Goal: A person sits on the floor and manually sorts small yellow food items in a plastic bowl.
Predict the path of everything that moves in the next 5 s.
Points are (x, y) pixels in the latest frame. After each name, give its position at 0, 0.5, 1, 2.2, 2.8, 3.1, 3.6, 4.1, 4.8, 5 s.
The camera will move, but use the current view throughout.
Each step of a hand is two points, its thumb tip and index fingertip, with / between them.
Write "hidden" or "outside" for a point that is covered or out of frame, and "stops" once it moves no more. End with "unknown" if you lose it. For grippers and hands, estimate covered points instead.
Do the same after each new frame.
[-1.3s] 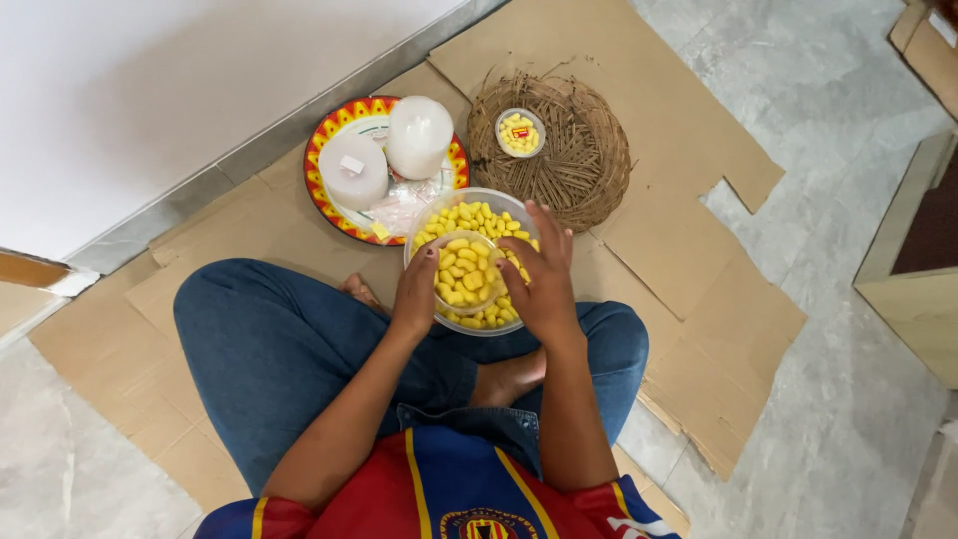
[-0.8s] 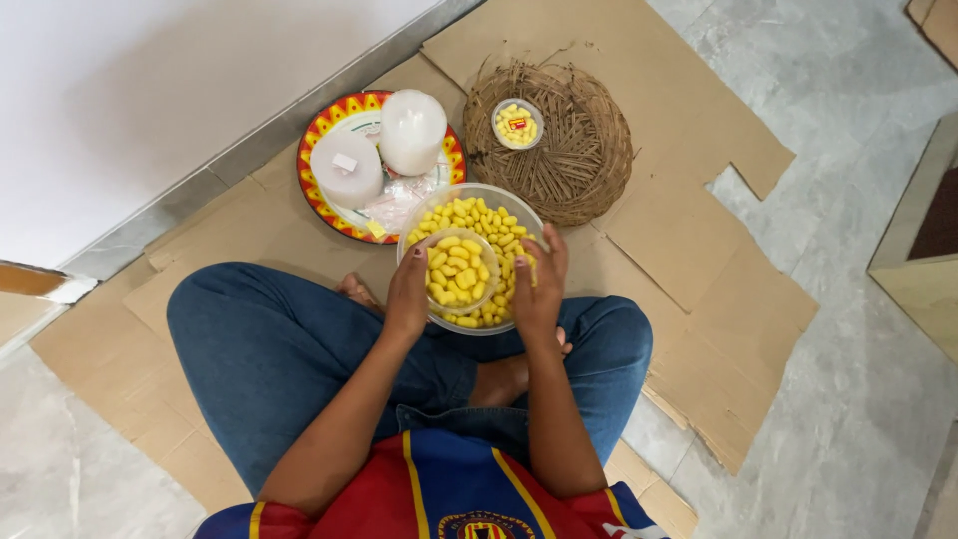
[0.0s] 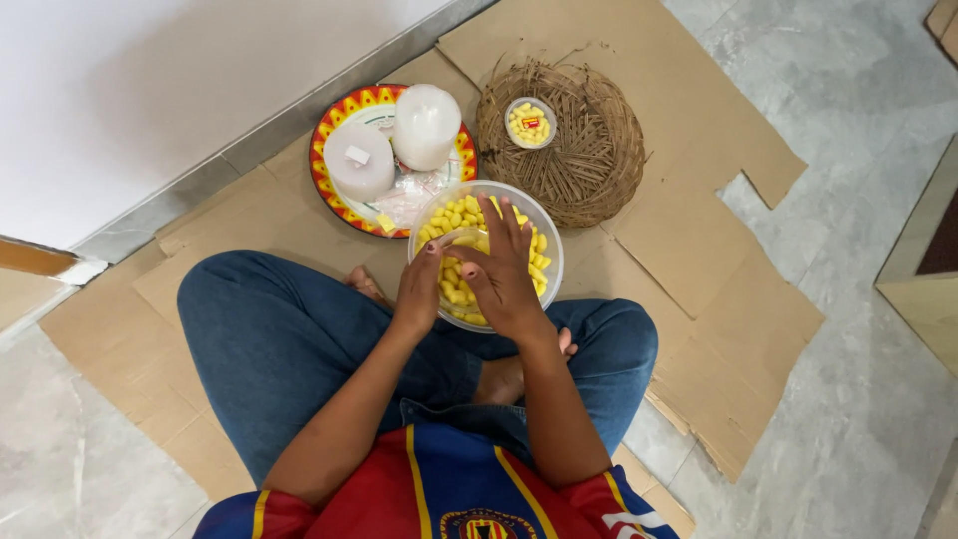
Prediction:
small clear plastic cup of yellow food pieces: (464, 269) (468, 270) (452, 254) (465, 259) stops
left hand: (430, 247)/(452, 236) (441, 253)/(451, 234) (408, 231)/(428, 219) (427, 228)/(444, 219) stops
right hand: (463, 266)/(443, 252) (590, 255)/(594, 226) (540, 267)/(536, 252) (512, 262)/(513, 257) (489, 245)/(495, 240) (472, 257)/(478, 251) (478, 264)/(478, 253) (470, 272)/(472, 264) (463, 266)/(465, 257) (470, 261)/(471, 252)

